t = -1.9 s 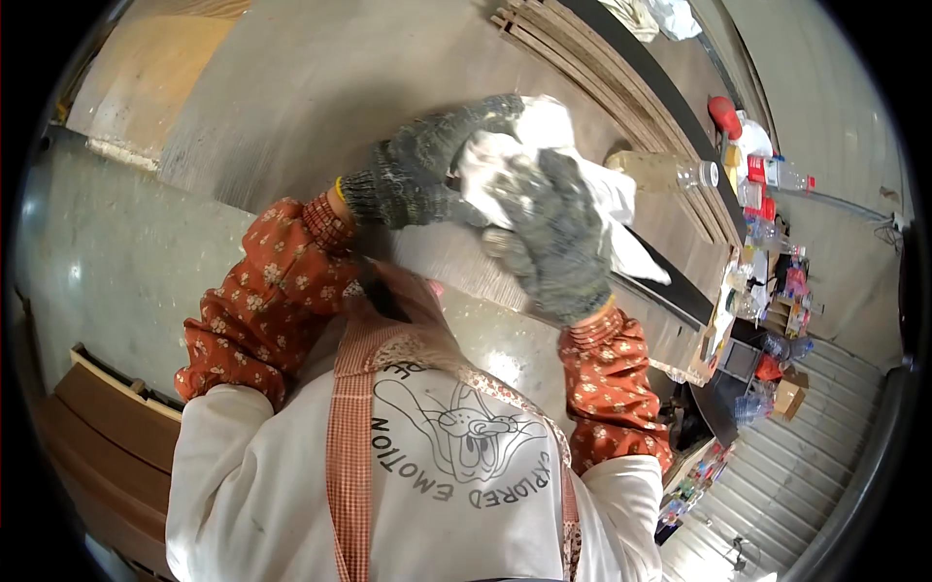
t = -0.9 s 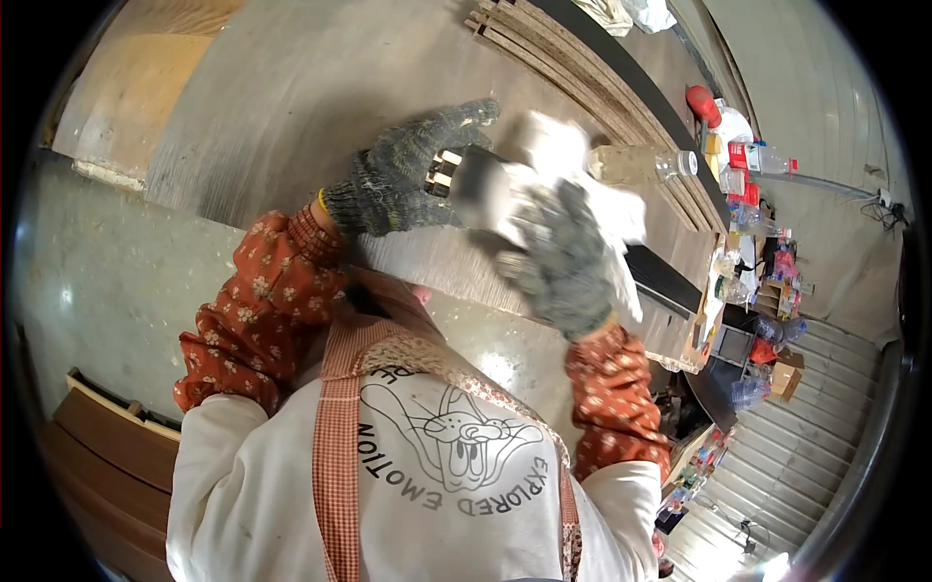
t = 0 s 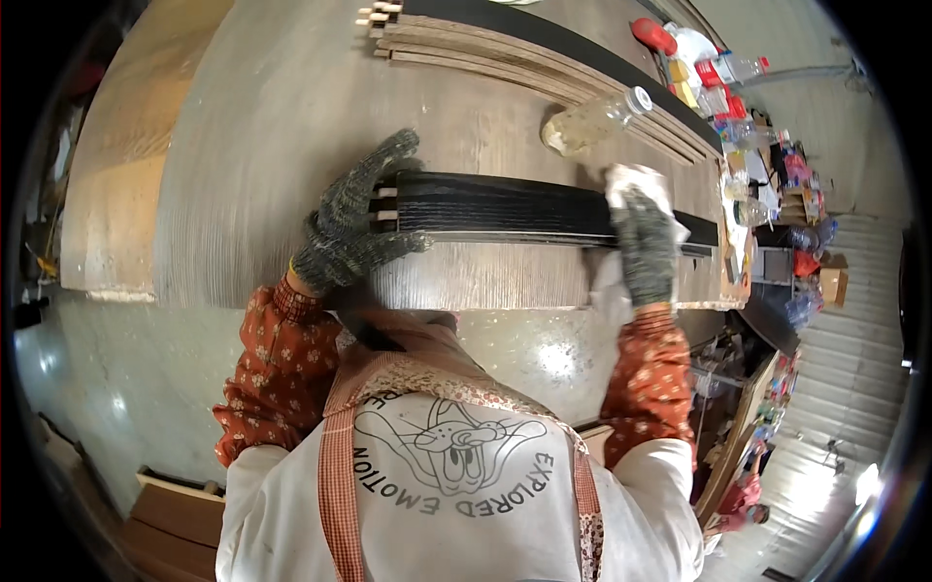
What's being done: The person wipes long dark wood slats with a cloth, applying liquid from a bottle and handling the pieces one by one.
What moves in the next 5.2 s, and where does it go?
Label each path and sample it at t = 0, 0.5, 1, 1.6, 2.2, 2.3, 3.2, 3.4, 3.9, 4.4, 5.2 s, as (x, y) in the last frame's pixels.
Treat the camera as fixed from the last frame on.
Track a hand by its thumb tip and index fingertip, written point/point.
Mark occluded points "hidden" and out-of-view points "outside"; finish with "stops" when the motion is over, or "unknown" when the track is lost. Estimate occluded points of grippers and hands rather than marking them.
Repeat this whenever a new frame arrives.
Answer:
white wiping cloth: (635, 207) (624, 237) (615, 240) (615, 239) (583, 236) (572, 231) (470, 177) (650, 233) (598, 189) (667, 216) (456, 274)
left hand: (421, 245)/(406, 143) (409, 242)/(400, 147) (409, 236)/(400, 152) (409, 235)/(402, 154) (411, 235)/(404, 154) (410, 235)/(403, 153) (411, 223)/(403, 147) (407, 238)/(390, 149) (376, 243)/(360, 157) (596, 259)/(594, 160) (515, 288)/(525, 264)
right hand: (615, 220)/(611, 194) (608, 197)/(610, 187) (604, 200)/(611, 187) (604, 203)/(608, 182) (554, 204)/(560, 177) (546, 203)/(555, 175) (452, 214)/(453, 199) (646, 214)/(651, 196) (596, 185)/(592, 167) (684, 240)/(686, 197) (560, 154)/(571, 79)

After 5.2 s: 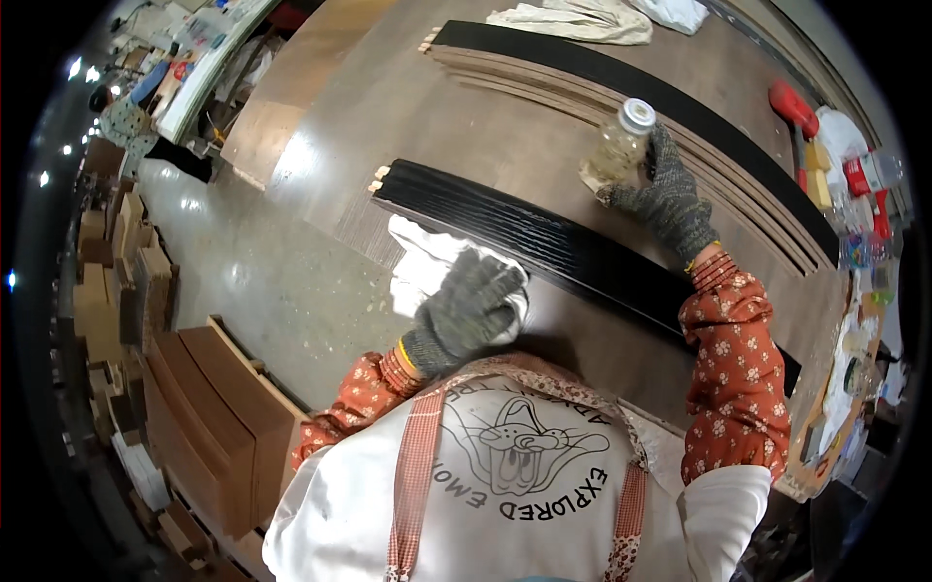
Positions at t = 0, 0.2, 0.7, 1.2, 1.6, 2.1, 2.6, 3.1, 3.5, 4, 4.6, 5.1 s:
white wiping cloth: (441, 269) (449, 277) (399, 287) (419, 319) (379, 332) (560, 263) (535, 243) (469, 218) (359, 191) (425, 173) (433, 143) (691, 251)
clear bottle with white cap: (616, 151) (639, 153) (648, 183) (658, 232) (649, 197) (689, 188) (700, 191) stops
left hand: (502, 315)/(515, 295) (501, 330)/(520, 318) (385, 304)/(382, 275) (398, 317)/(377, 292) (335, 333)/(318, 307) (651, 313)/(654, 264) (616, 282)/(616, 241) (557, 254)/(564, 214) (436, 196)/(438, 172) (475, 225)/(467, 171) (416, 201)/(410, 163) (554, 282)/(579, 212)
right hand: (600, 196)/(642, 119) (597, 178)/(639, 126) (635, 200)/(635, 151) (626, 227)/(617, 214) (632, 214)/(627, 164) (681, 220)/(708, 156) (683, 346)/(712, 275) (680, 352)/(718, 294) (693, 350)/(712, 276) (696, 351)/(716, 280) (684, 283)/(729, 219) (581, 258)/(597, 231)

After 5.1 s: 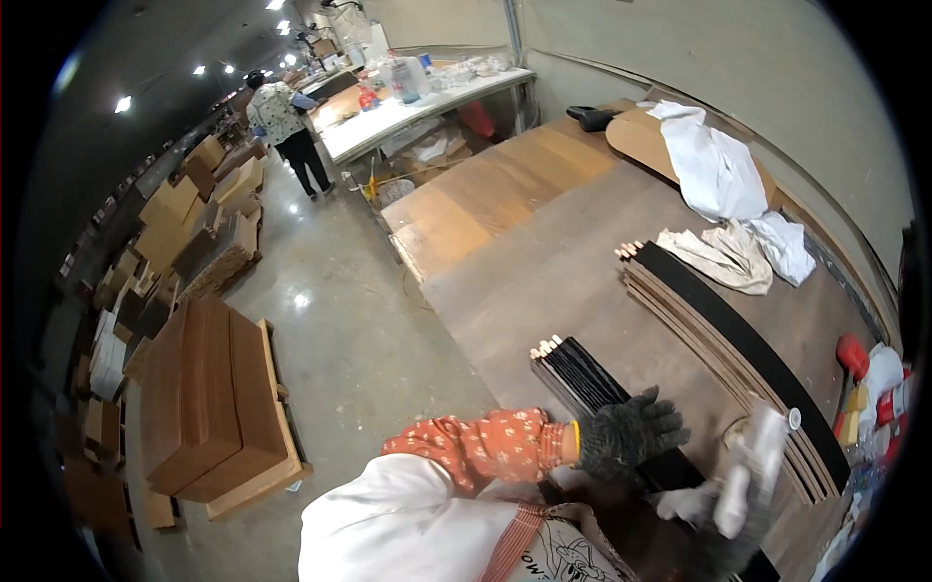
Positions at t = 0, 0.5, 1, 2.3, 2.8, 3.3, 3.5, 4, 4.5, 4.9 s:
white wiping cloth: (743, 473) (783, 580) (738, 535) (790, 571) (754, 534) (764, 491) (736, 490) (542, 351) (484, 333) (508, 290)
long black wood slat: (641, 434) (688, 499) (681, 497) (684, 492) (664, 478) (644, 433) (644, 433) (644, 433) (644, 433) (634, 431)
left hand: (640, 474)/(680, 428) (645, 490)/(680, 440) (654, 505)/(697, 463) (657, 509)/(706, 471) (663, 509)/(707, 471) (729, 575)/(763, 537) (710, 559)/(740, 549) (560, 362)/(560, 343) (502, 337)/(496, 322) (514, 291)/(496, 259)
right hand: (663, 462)/(682, 445) outside/(786, 577) (740, 542)/(764, 524) (787, 571)/(793, 567) (739, 556)/(767, 540) (744, 548)/(789, 516) (724, 557)/(773, 518) (725, 554)/(769, 517) (721, 560)/(769, 519) (677, 520)/(708, 473)

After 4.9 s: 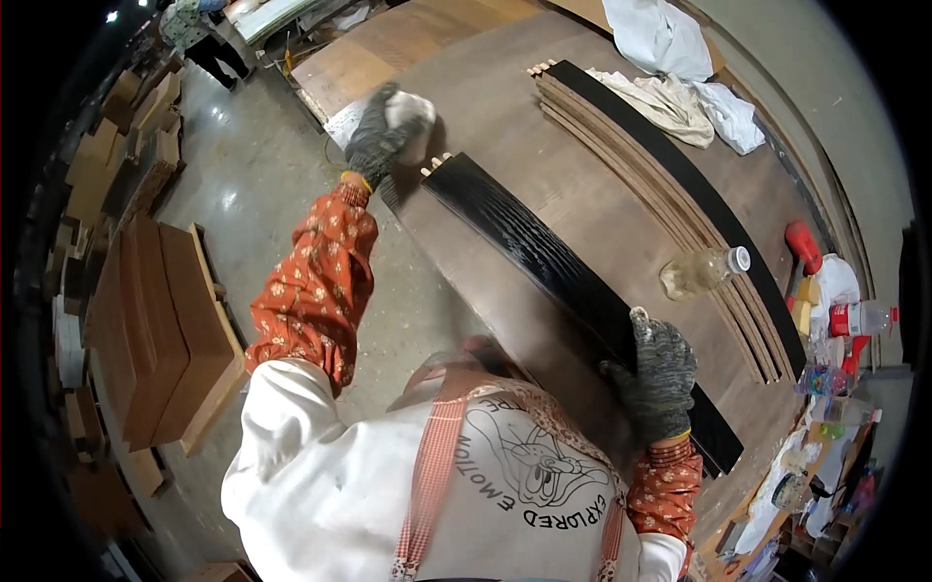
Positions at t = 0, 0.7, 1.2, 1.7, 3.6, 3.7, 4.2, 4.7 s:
white wiping cloth: (409, 119) (441, 139) (441, 139) (441, 139) (496, 4) (528, 4) (774, 223) (848, 372)
long black wood slat: (561, 274) (583, 291) (692, 205) (677, 231) (720, 205) stops
left hand: (414, 117)/(395, 90) (536, 208)/(547, 169) (608, 119)/(656, 79) (593, 137)/(635, 111) outside outside (711, 137)/(720, 128) (688, 162)/(680, 148)
right hand: (613, 368)/(642, 314) (666, 368)/(684, 319) (741, 243)/(756, 191) (725, 227)/(756, 206) (754, 252)/(757, 249) (756, 251)/(764, 244) (750, 209)/(772, 184) (836, 378)/(861, 365)

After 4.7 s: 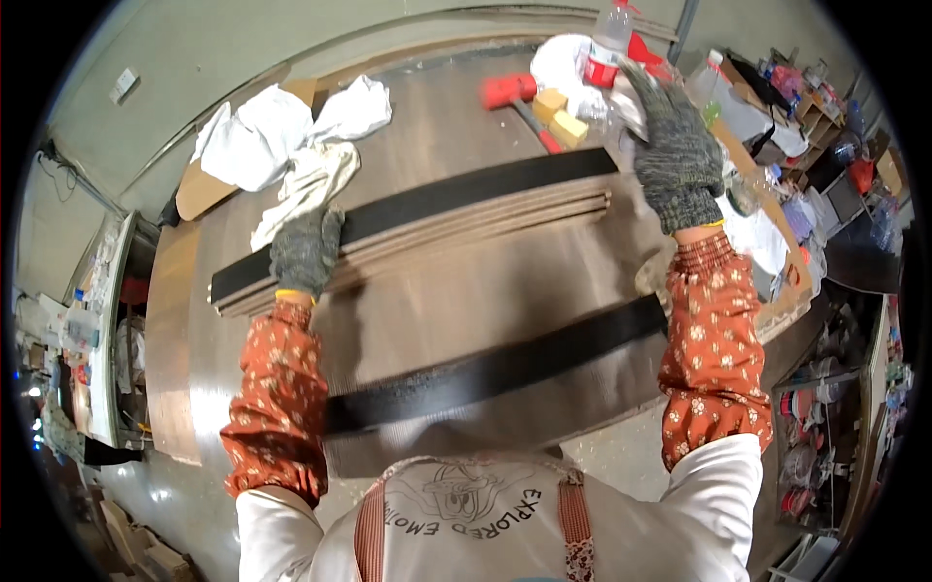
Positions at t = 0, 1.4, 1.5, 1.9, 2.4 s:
white wiping cloth: (629, 105) (563, 353) (482, 375) (237, 455) (220, 497)
long black wood slat: (481, 378) (481, 378) (481, 378) (413, 383) (400, 398)
left hand: (335, 223)/(325, 218) (545, 363)/(538, 329) (475, 374)/(464, 351) (267, 432)/(245, 426) (229, 481)/(220, 480)
right hand: (626, 129)/(626, 86) (572, 314)/(566, 294) (564, 316)/(556, 298) (515, 379)/(497, 334) (499, 379)/(464, 351)

